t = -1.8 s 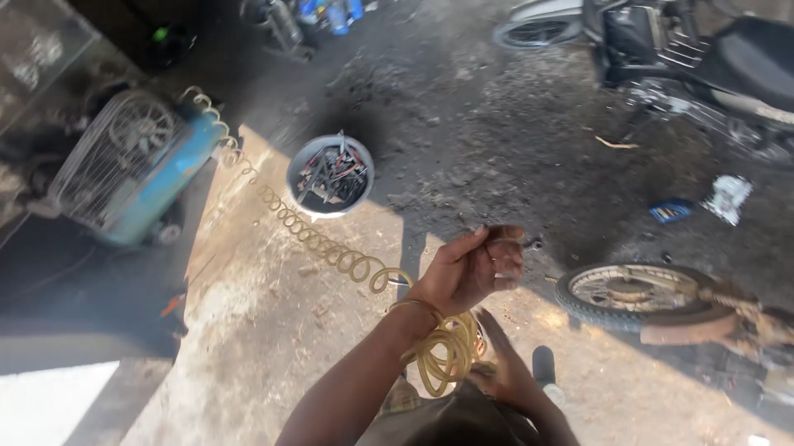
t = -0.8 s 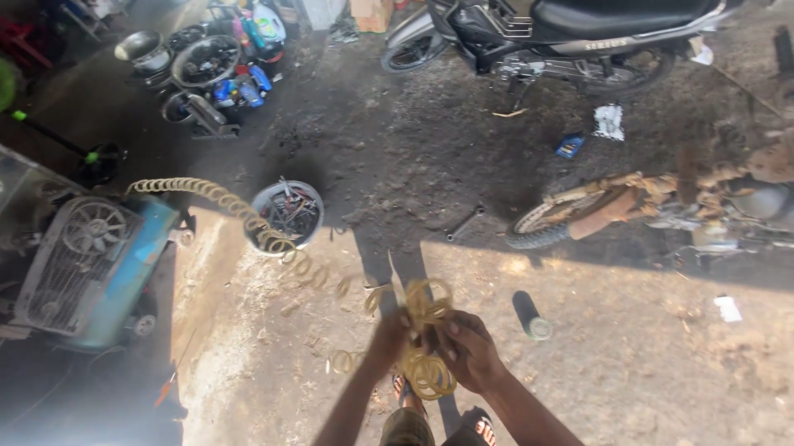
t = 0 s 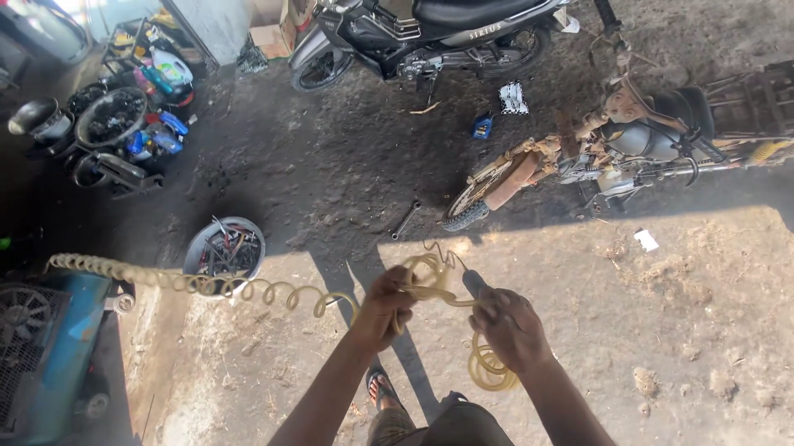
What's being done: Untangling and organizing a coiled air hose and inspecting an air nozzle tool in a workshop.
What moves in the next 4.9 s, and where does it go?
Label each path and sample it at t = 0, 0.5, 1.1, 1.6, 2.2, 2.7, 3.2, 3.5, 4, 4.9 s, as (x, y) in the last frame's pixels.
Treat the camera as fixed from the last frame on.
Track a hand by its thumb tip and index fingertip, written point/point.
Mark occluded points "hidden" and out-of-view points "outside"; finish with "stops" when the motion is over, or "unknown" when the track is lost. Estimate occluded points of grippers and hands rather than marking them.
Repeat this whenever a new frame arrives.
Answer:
yellow coiled air hose: (424, 285) (405, 287) (412, 355) (411, 368) (446, 346) (454, 318) (521, 329) (526, 347) (463, 318) (451, 325)
left hand: (411, 301)/(411, 277) (421, 309)/(405, 307) (399, 354)/(410, 353) (420, 346)/(427, 354) (435, 369)/(437, 320) (335, 310)/(338, 297) (512, 348)/(518, 318) (512, 342)/(528, 332) (425, 286)/(433, 275) (420, 306)/(425, 297)
right hand: (504, 297)/(500, 310) (421, 341)/(413, 343) (415, 354)/(423, 344) (424, 340)/(433, 325) (478, 314)/(488, 319) (653, 320)/(639, 319) (550, 340)/(545, 334) (534, 373)/(537, 326) (528, 377)/(520, 371) (477, 344)/(468, 325)

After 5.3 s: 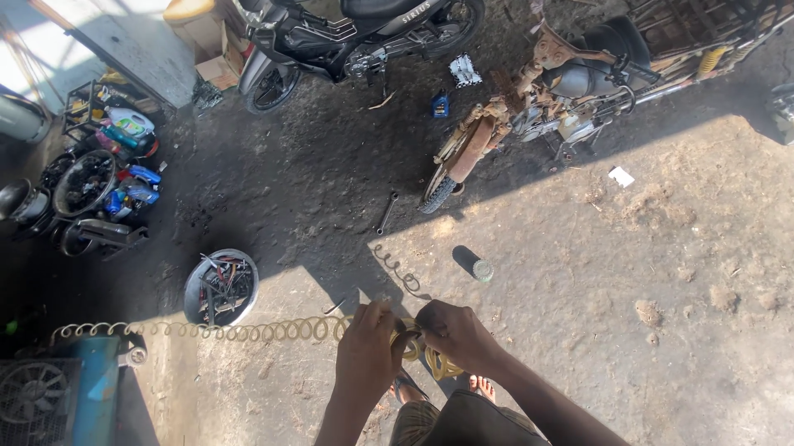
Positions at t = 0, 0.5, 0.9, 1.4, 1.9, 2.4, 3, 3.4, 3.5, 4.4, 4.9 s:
yellow coiled air hose: (412, 341) (379, 334) (370, 340) (400, 341) (401, 311) (390, 304) (356, 299) (367, 306) (366, 300) (355, 313) (365, 322)
left hand: (407, 335)/(394, 331) (343, 319)/(355, 320) (350, 328)/(356, 324) (423, 368)/(416, 342) (392, 336)/(350, 275) (354, 302)/(360, 294) (331, 285)/(340, 304) (339, 292)/(346, 306) (334, 297)/(341, 303) (326, 309)/(338, 311) (337, 315)/(350, 320)
right hand: (428, 338)/(421, 329) (407, 334)/(413, 342) (392, 343)/(381, 329) (389, 324)/(385, 304) (406, 283)/(402, 272) (403, 248)/(400, 240) (373, 301)/(379, 279) (377, 296)/(371, 269) (382, 269)/(378, 245) (421, 265)/(411, 287) (410, 374)/(396, 349)

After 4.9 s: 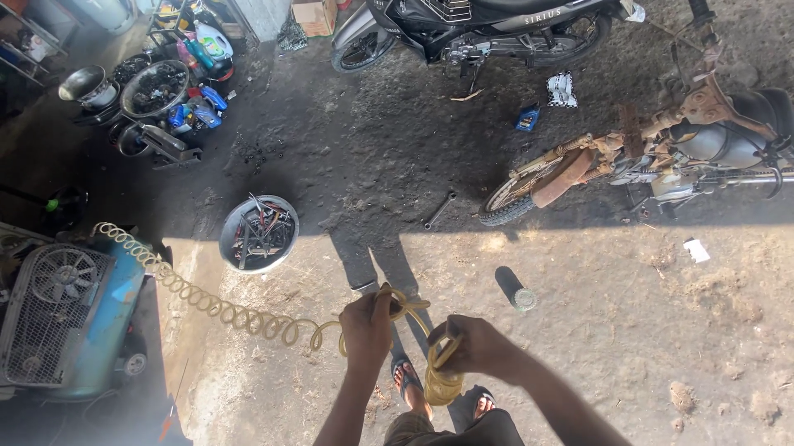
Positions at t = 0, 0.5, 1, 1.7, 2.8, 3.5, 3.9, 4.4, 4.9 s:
yellow coiled air hose: (409, 310) (419, 324) (428, 337) (419, 325) (417, 335) (442, 336) (449, 327) (453, 335) (452, 335)
left hand: (385, 295)/(394, 302) (395, 320)/(408, 305) (411, 338)/(423, 317) (398, 317)/(410, 327) (396, 340)/(410, 320) (419, 340)/(439, 318) (424, 324)/(436, 304) (436, 332)/(458, 322) (437, 322)/(451, 298)
right hand: (442, 374)/(433, 346) (448, 349)/(436, 312) (459, 336)/(438, 318) (430, 348)/(444, 315) (442, 330)/(441, 328) (458, 317)/(467, 310) (466, 348)/(472, 335) (453, 358)/(461, 341) (473, 371)/(456, 349)

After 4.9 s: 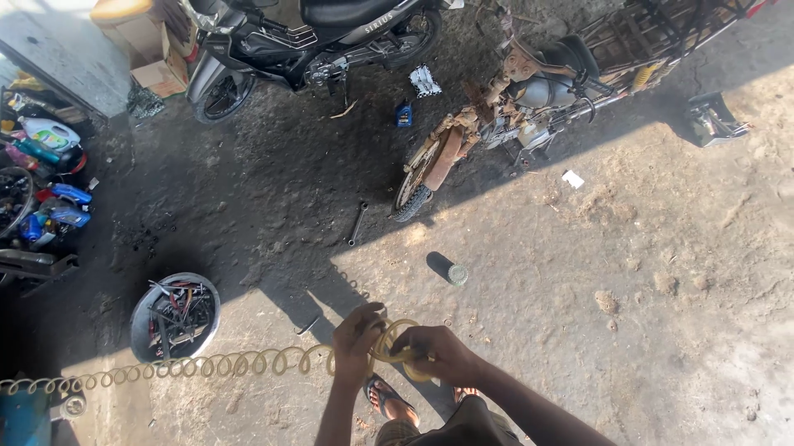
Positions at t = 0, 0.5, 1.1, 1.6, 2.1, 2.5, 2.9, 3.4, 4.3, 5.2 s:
yellow coiled air hose: (392, 342) (416, 322) (407, 321) (379, 324) (389, 349) (399, 363) (396, 332) (378, 330) (391, 345) (329, 366)
left hand: (376, 335)/(381, 307) (424, 349)/(398, 291) (399, 354)/(391, 351) (373, 346)/(359, 364) (378, 339)/(391, 350) (387, 360)/(401, 361) (394, 360)/(395, 346) (381, 366)/(365, 327) (394, 372)/(391, 352) (360, 395)/(353, 391)
right hand: (420, 368)/(399, 354) (440, 288)/(441, 305) (460, 254)/(470, 260) (469, 282)/(463, 293) (419, 353)/(385, 321) (414, 356)/(394, 346) (424, 304)/(425, 301) (432, 284)/(433, 285) (584, 230)/(585, 229) (373, 360)/(346, 357)

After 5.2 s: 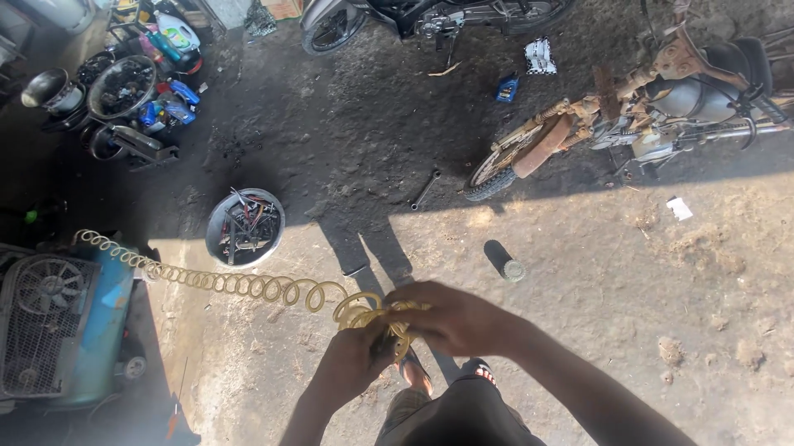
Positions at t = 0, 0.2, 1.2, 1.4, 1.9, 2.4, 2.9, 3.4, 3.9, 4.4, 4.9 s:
yellow coiled air hose: (372, 315) (350, 317) (377, 313) (402, 310) (428, 318) (390, 317) (406, 317) (354, 323) (349, 329) (347, 340) (344, 384)
left hand: (392, 351)/(386, 345) (384, 361)/(383, 361) (371, 377)/(334, 331) (392, 367)/(352, 315) (426, 363)/(381, 311) (411, 341)/(380, 316) (386, 321)/(387, 324) (378, 335)/(385, 352) (370, 363)/(378, 367) (354, 423)/(361, 394) outside/(301, 429)
right hand: (416, 325)/(392, 313) (396, 351)/(367, 331) (641, 171)/(644, 160) (524, 246)/(517, 234) (463, 290)/(450, 282) (498, 287)/(477, 276) (536, 272)/(516, 255) (412, 317)/(412, 296) (386, 368)/(391, 359) (440, 224)/(435, 238) (579, 138)/(577, 143)

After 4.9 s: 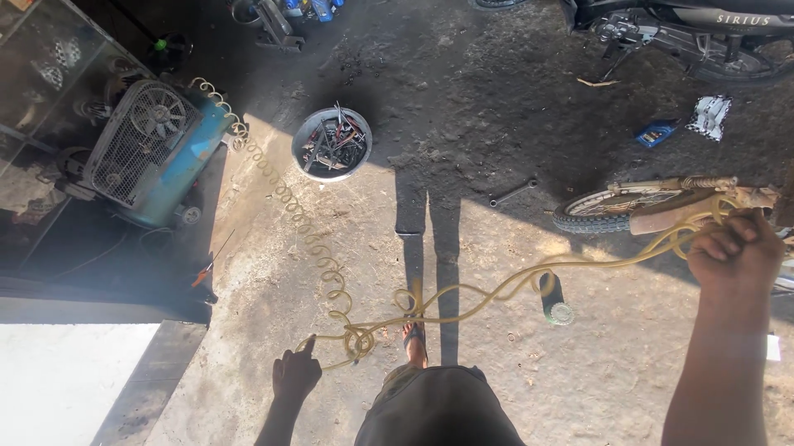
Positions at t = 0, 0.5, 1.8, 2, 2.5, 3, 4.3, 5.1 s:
yellow coiled air hose: (372, 328) (394, 304) (355, 315) (354, 311) (360, 341) (410, 370) (381, 355) (360, 345)
left hand: (312, 365)/(314, 341) (329, 346)/(298, 318) (328, 361)/(314, 310) (329, 364)/(321, 315) (327, 390)/(341, 367) (391, 413)/(402, 372) (366, 342)/(372, 382) (362, 367)/(377, 368)
right hand: (756, 212)/(752, 217) (693, 267)/(680, 270) (375, 380)/(358, 340) (368, 352)/(354, 326) (391, 341)/(372, 335) (399, 345)/(393, 342) (403, 382)/(375, 342) (377, 382)/(370, 329)

